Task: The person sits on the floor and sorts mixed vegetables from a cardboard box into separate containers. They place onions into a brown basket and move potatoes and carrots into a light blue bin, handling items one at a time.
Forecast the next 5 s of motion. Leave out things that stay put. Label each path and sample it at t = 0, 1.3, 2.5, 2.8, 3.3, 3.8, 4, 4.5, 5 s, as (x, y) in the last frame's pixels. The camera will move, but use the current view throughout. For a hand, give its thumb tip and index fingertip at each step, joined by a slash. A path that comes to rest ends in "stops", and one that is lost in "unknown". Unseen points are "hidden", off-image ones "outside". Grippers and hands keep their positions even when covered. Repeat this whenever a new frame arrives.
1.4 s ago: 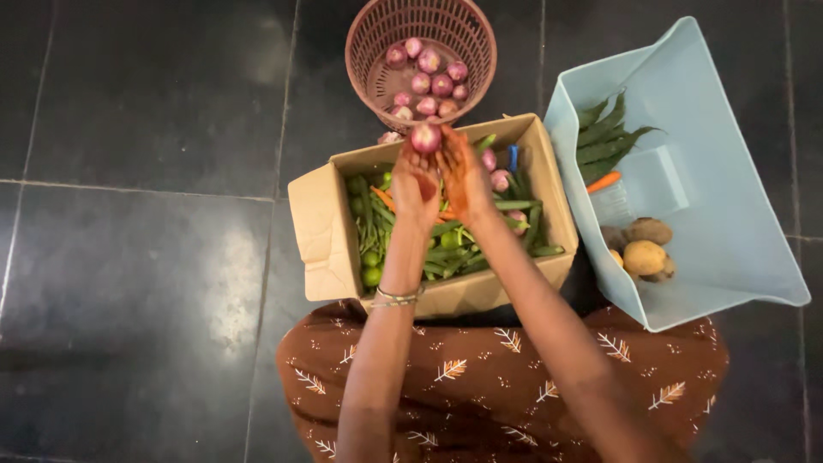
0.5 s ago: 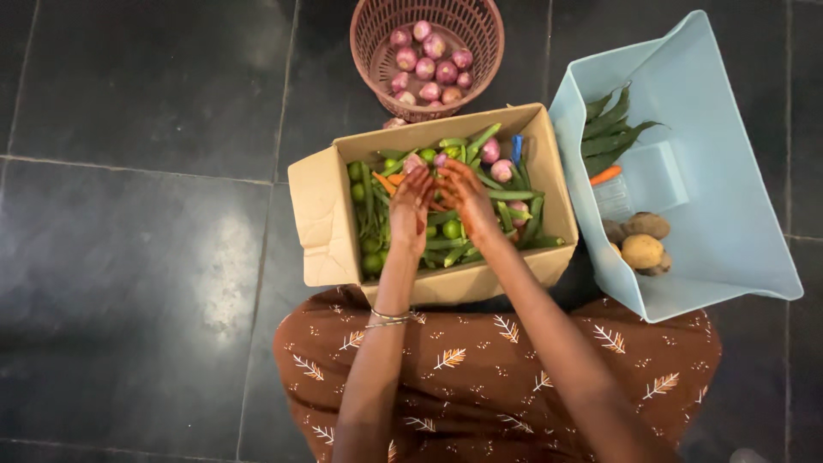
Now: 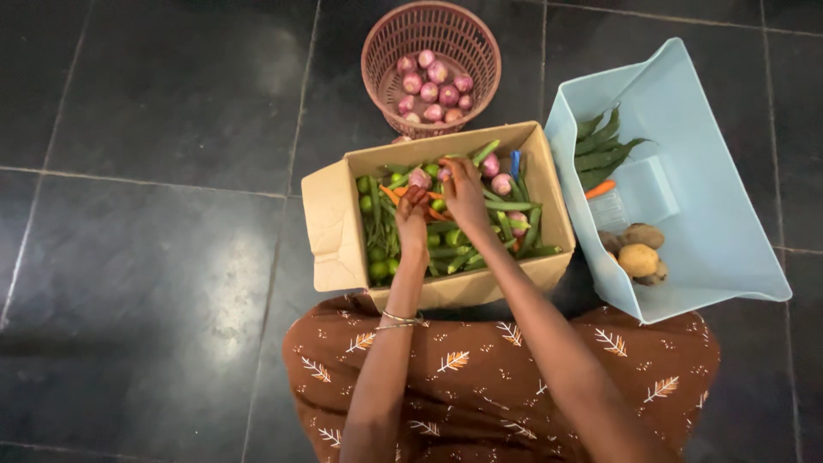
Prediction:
small red onion: (445, 174) (443, 198) (442, 204) (447, 205) stops
left hand: (422, 202)/(418, 187) (441, 218)/(440, 198) (448, 217)/(441, 198) (446, 220)/(444, 198) (450, 215)/(443, 203) (450, 216)/(444, 200) (449, 218)/(446, 201) (451, 213)/(445, 205) (440, 209)/(438, 206)
right hand: (446, 178)/(443, 164) (441, 200)/(449, 187) (452, 200)/(448, 198) (444, 206)/(446, 198) (451, 202)/(451, 195) (454, 202)/(452, 196) stops

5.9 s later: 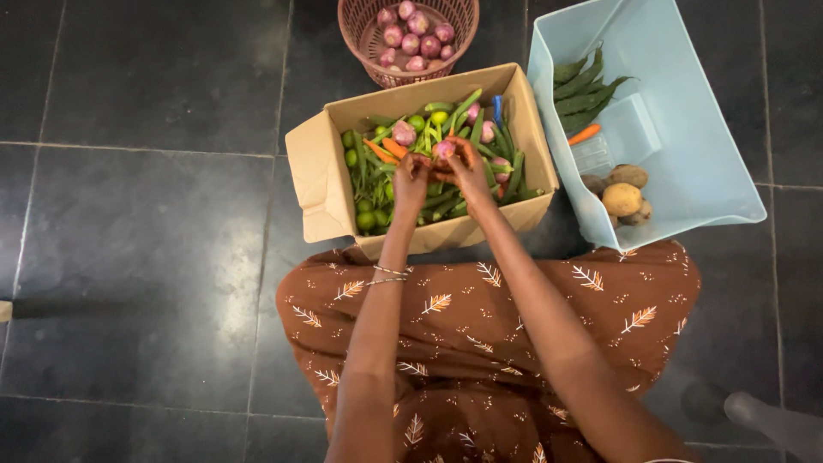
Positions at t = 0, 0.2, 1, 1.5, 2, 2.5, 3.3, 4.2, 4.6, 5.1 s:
small red onion: (444, 150) (444, 149) (436, 149) (435, 150) (434, 154) (427, 84) hidden hidden hidden hidden
left hand: (426, 164)/(427, 162) (382, 153)/(372, 142) (405, 147)/(425, 143) (429, 158)/(430, 144) (427, 164)/(432, 143) (389, 90)/(409, 72) (394, 141)/(402, 130) (408, 171)/(409, 165) (415, 171)/(417, 158) (419, 174)/(422, 162)
right hand: (447, 152)/(446, 141) (448, 152)/(447, 140) (443, 156)/(442, 140) (441, 160)/(442, 140) (445, 152)/(437, 146) (464, 73)/(433, 76) (446, 128)/(434, 123) (451, 170)/(443, 162) (452, 169)/(442, 154) (444, 177)/(439, 166)

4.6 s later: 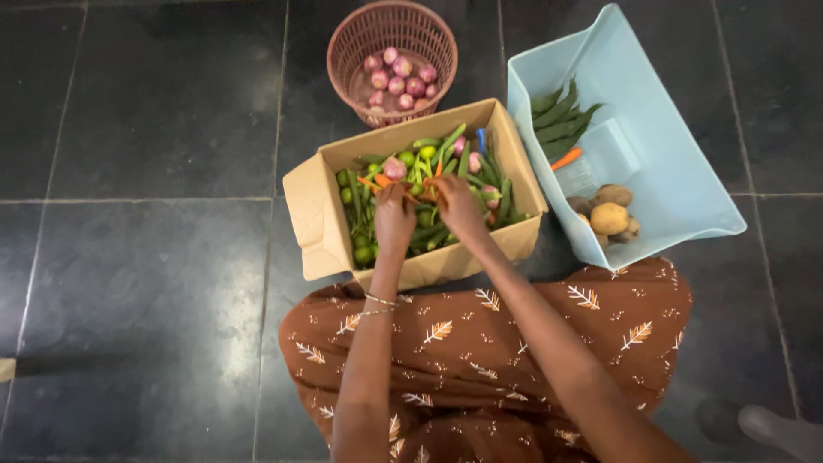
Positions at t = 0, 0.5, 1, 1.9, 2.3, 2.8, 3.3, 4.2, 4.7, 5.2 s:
large carrot: hidden hidden (437, 188) (442, 187) (438, 180) (439, 189) (442, 190) (481, 163) (592, 134) (569, 149)
left hand: (407, 202)/(408, 190) (412, 205)/(413, 194) (428, 209)/(427, 186) (430, 214)/(433, 181) (425, 202)/(426, 178) (417, 190)/(423, 187) (425, 193)/(422, 202) (463, 189)/(463, 161) (555, 154)/(567, 135) (539, 164)/(541, 168)
right hand: (442, 198)/(432, 185) (435, 206)/(430, 196) (445, 181)/(442, 171) (451, 179)/(463, 157) (438, 187)/(444, 163) (440, 186)/(445, 172) (443, 183)/(449, 167) (488, 167)/(489, 147) (582, 138)/(578, 133) (557, 164)/(548, 163)

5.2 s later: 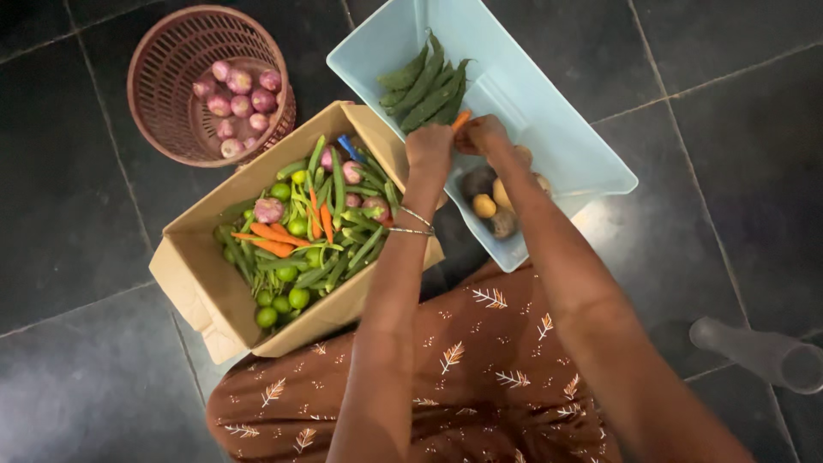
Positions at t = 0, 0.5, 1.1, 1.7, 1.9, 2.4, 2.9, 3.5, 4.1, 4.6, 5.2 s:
large carrot: (460, 122) (462, 126) (461, 123) (446, 143) stops
large red onion: (269, 210) (269, 210) (269, 210) (269, 210) (269, 210) (269, 210) (277, 211) (281, 212) (284, 229) (293, 235) (298, 239)
left hand: (441, 142)/(445, 144) (440, 139)/(444, 140) (443, 143)/(447, 145) (418, 132)/(424, 115) (407, 148)/(403, 126) (325, 216)/(318, 198) (289, 239)/(274, 226) (287, 241)/(266, 225) (289, 231)/(262, 216) (304, 235)/(289, 220) (309, 235)/(294, 223)
right hand: (465, 128)/(456, 130) (469, 139)/(475, 146) (475, 132)/(469, 123) (449, 129)/(446, 133) (416, 116)/(410, 117) (332, 199)/(323, 189) (287, 220)/(279, 194) (291, 221)/(287, 193) (301, 224)/(292, 209) (303, 205)/(302, 219) (301, 205)/(305, 220)

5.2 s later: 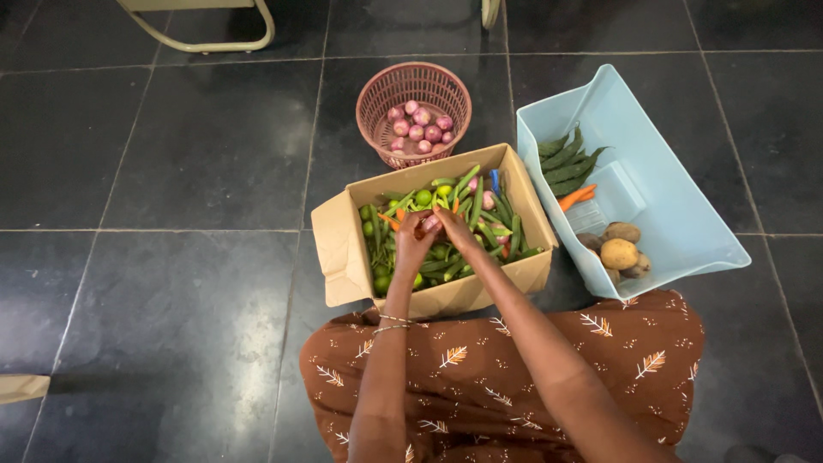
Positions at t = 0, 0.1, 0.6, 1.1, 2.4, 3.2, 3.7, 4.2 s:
large red onion: (430, 224) (431, 224) (437, 228) (436, 229) (396, 184) (384, 173) (392, 175) (419, 142)
piece of onion skin: hidden hidden hidden hidden (369, 160) (362, 145) (325, 180) (325, 180)
left hand: (439, 224)/(431, 211) (438, 225)/(432, 212) (428, 219)/(431, 216) (428, 219)/(424, 218) (378, 166)/(381, 172) (367, 168)/(361, 164) (362, 171)/(359, 161) (366, 158)/(391, 140)
right hand: (436, 203)/(428, 219) (437, 203)/(428, 220) (441, 203)/(430, 217) (441, 205)/(428, 221) (385, 157)/(391, 165) (372, 160)/(378, 158) (375, 151)/(372, 150) (454, 119)/(422, 125)

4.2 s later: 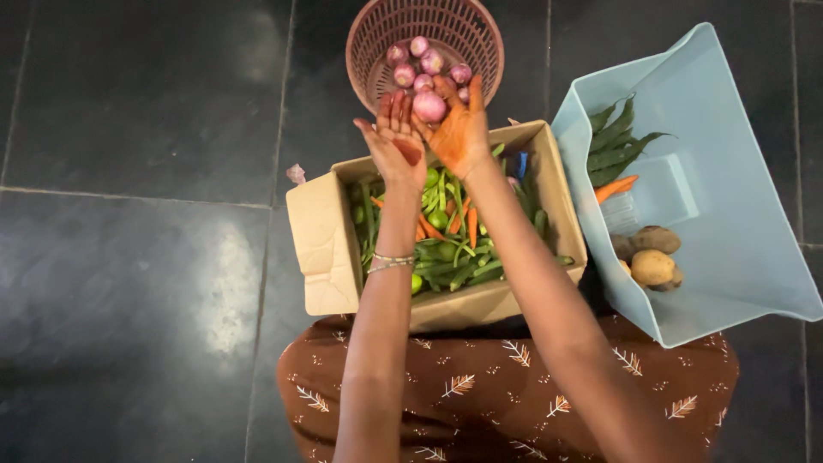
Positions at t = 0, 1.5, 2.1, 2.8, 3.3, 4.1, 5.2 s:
large red onion: (430, 105) (379, 110) stops
left hand: (356, 122)/(389, 94) (491, 235)/(492, 222) (495, 255)/(491, 240) (490, 253)/(479, 242) (463, 235)/(464, 228) (418, 236)/(415, 222) (430, 233)/(425, 220)
right hand: (482, 79)/(434, 79) (526, 208)/(513, 204) (518, 215)/(510, 208) (501, 231)/(497, 217) (494, 228)/(493, 220) (435, 245)/(425, 226) (445, 234)/(447, 221)

